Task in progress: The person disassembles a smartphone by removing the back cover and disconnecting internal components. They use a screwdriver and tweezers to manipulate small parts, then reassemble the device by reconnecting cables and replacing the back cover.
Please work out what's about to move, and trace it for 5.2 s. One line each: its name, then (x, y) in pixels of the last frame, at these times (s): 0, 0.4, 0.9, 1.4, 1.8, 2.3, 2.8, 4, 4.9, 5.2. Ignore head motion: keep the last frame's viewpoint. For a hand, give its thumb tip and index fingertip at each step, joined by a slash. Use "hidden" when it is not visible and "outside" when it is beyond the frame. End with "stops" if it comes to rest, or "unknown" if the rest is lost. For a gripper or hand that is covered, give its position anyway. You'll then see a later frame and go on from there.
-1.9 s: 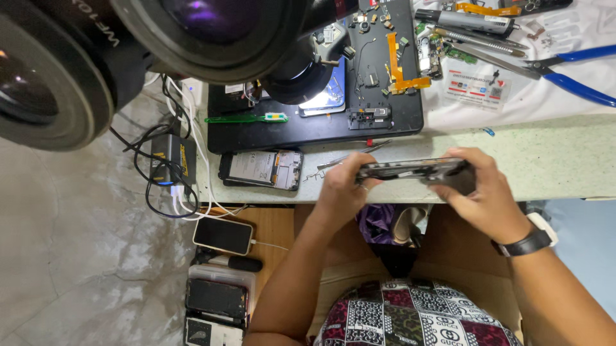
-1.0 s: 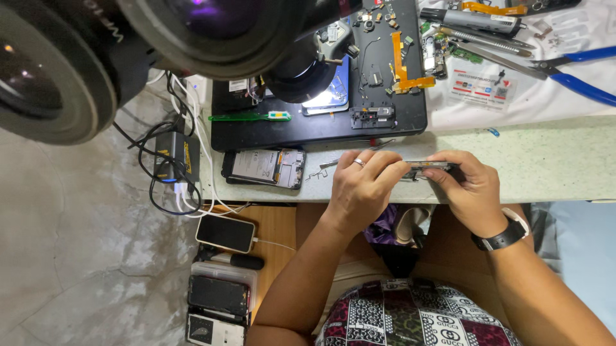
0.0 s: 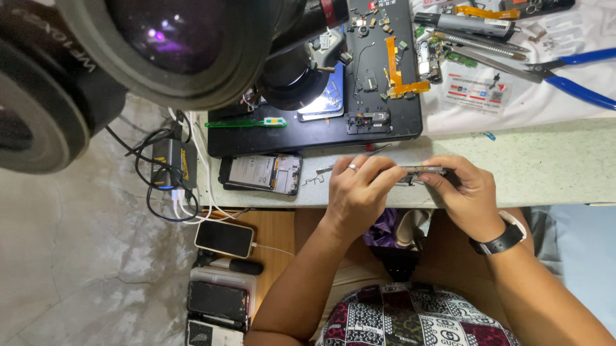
black smartphone with cracked screen: (408, 173) (408, 172) (408, 173) (404, 174) (399, 174) (399, 173) (397, 174) (400, 164) (426, 146) (419, 151)
left hand: (391, 175)/(401, 171) (391, 174)/(401, 169) (389, 176)/(402, 169) (393, 179)/(395, 177) (391, 177)/(393, 178) (391, 176)/(393, 178) (388, 175)/(394, 177) (346, 192)/(339, 167) (375, 167)/(359, 133) (373, 172)/(362, 141)
right hand: (424, 178)/(428, 163) (424, 177)/(428, 164) (424, 179)/(428, 165) (436, 187)/(414, 177) (434, 185)/(409, 172) (435, 186)/(408, 171) (435, 186)/(406, 171) (432, 172)/(428, 148) (439, 192)/(445, 151) (446, 170)/(448, 141)

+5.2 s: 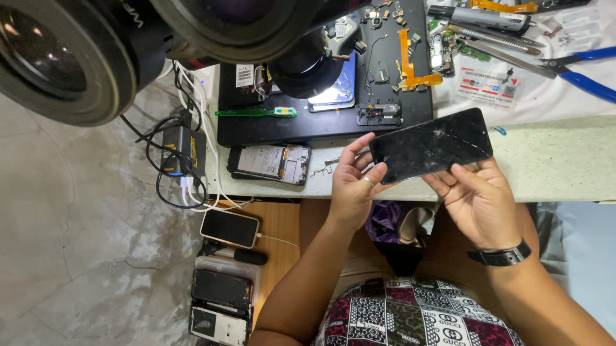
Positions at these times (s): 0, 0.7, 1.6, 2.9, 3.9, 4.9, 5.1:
black smartphone with cracked screen: (431, 145) (420, 169) stops
thin metal pry tool: (358, 154) (358, 154) (360, 151) (367, 191) (337, 190) (349, 223) (347, 219)
left hand: (384, 166)/(373, 135) (382, 169)/(376, 140) (325, 156)/(329, 147) (384, 193)/(374, 185) (357, 188)/(344, 184) (361, 200)/(353, 206) (362, 201)/(351, 206)
right hand: (457, 166)/(460, 137) (471, 194)/(476, 153) (447, 198)/(446, 163) (456, 196)/(457, 140) (453, 193)/(453, 146) (455, 196)/(453, 148) (451, 197)/(446, 150)

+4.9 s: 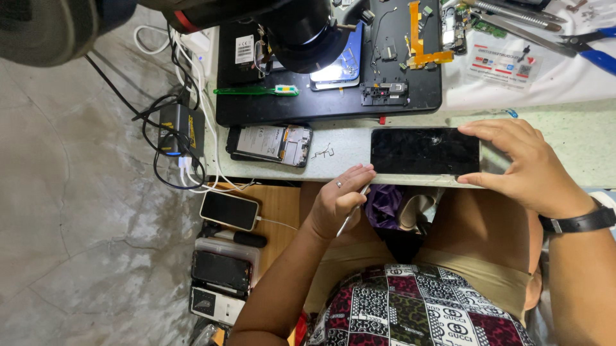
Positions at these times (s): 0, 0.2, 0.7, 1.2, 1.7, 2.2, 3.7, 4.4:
black smartphone with cracked screen: (425, 151) (425, 151) (427, 151) (423, 150) (423, 151) (422, 150) (418, 141) (422, 137)
thin metal pry tool: (353, 209) (350, 205) (355, 206) (349, 215) (351, 209) (354, 222) (342, 148) (323, 139)
left hand: (366, 186)/(357, 192) (367, 186)/(355, 192) (368, 187)/(361, 188) (367, 188)/(354, 194) (363, 189)/(361, 187) (365, 199)/(353, 204) (364, 139)/(366, 126) (335, 142)/(337, 140)
right hand: (465, 183)/(465, 132) (461, 183)/(458, 134) (414, 180)/(417, 129) (411, 180)/(415, 130) (412, 180)/(414, 129) (412, 178)/(414, 129) (436, 153)/(451, 115) (445, 146)/(455, 125)

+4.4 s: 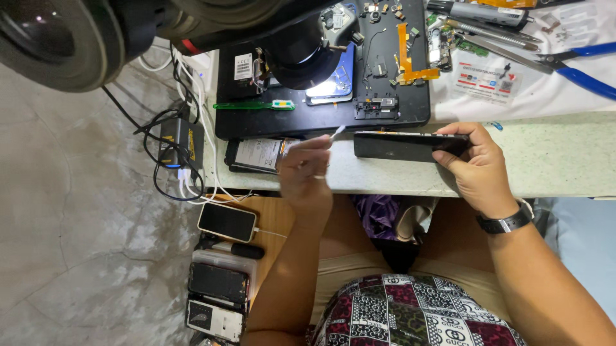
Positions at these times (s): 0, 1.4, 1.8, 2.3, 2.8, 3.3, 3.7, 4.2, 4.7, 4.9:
thin metal pry tool: (318, 149) (443, 169) (448, 126) (447, 166) (452, 113) (453, 118) (457, 132) (473, 114) (420, 128) (358, 142)
left hand: (329, 152)/(331, 150) (451, 156)/(465, 151) (459, 136)/(457, 131) (442, 158)/(463, 148) (460, 133)/(458, 121) (463, 134)/(462, 122) (460, 143)/(462, 131) (466, 140)/(470, 118) (430, 113)/(426, 103) (380, 137)/(378, 130)
right hand: (434, 155)/(442, 135) (444, 155)/(445, 135) (439, 153)/(442, 135) (453, 159)/(443, 134) (441, 155)/(445, 141) (443, 151)/(473, 124) (445, 154)/(456, 129) (435, 152)/(452, 138) (436, 150)/(452, 123) (433, 153)/(450, 122)

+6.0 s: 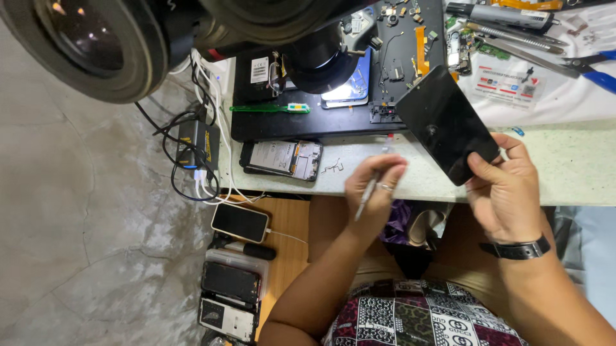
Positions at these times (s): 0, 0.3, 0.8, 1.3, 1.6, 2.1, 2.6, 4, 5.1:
black smartphone with cracked screen: (448, 125) (448, 123) (450, 125) (439, 161) (438, 151) (438, 146) stops
thin metal pry tool: (370, 187) (402, 180) (395, 176) (363, 147) (372, 145) (355, 141) (353, 143) (369, 135) (363, 114)
left hand: (399, 169)/(398, 161) (436, 179)/(427, 155) (426, 176)/(416, 157) (392, 139)/(392, 133) (398, 131)/(396, 126) (369, 131)/(374, 113) (373, 137)/(360, 131) (383, 131)/(372, 127) (378, 121)/(368, 109)
right hand: (475, 157)/(494, 138) (464, 159)/(478, 147) (448, 166)/(475, 156) (448, 154)/(492, 118) (445, 143)/(464, 135) (443, 143)/(472, 130) (442, 139)/(469, 126) (444, 141)/(471, 130) (446, 141)/(473, 131)

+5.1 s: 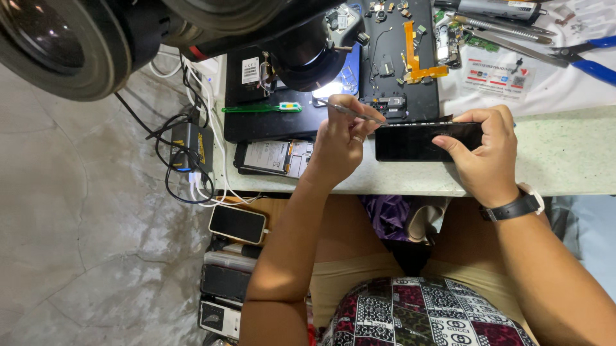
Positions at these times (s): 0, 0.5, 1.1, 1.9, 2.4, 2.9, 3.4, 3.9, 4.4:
thin metal pry tool: (351, 112) (364, 124) (369, 117) (354, 149) (356, 156) (360, 159) (355, 134) (347, 110) (359, 138)
left hand: (367, 120)/(356, 108) (375, 125)/(366, 118) (378, 124)/(364, 110) (375, 144)/(360, 142) (379, 146)/(363, 147) (380, 145)/(367, 147) (378, 133)/(369, 131) (372, 117)/(359, 110) (383, 133)/(373, 133)

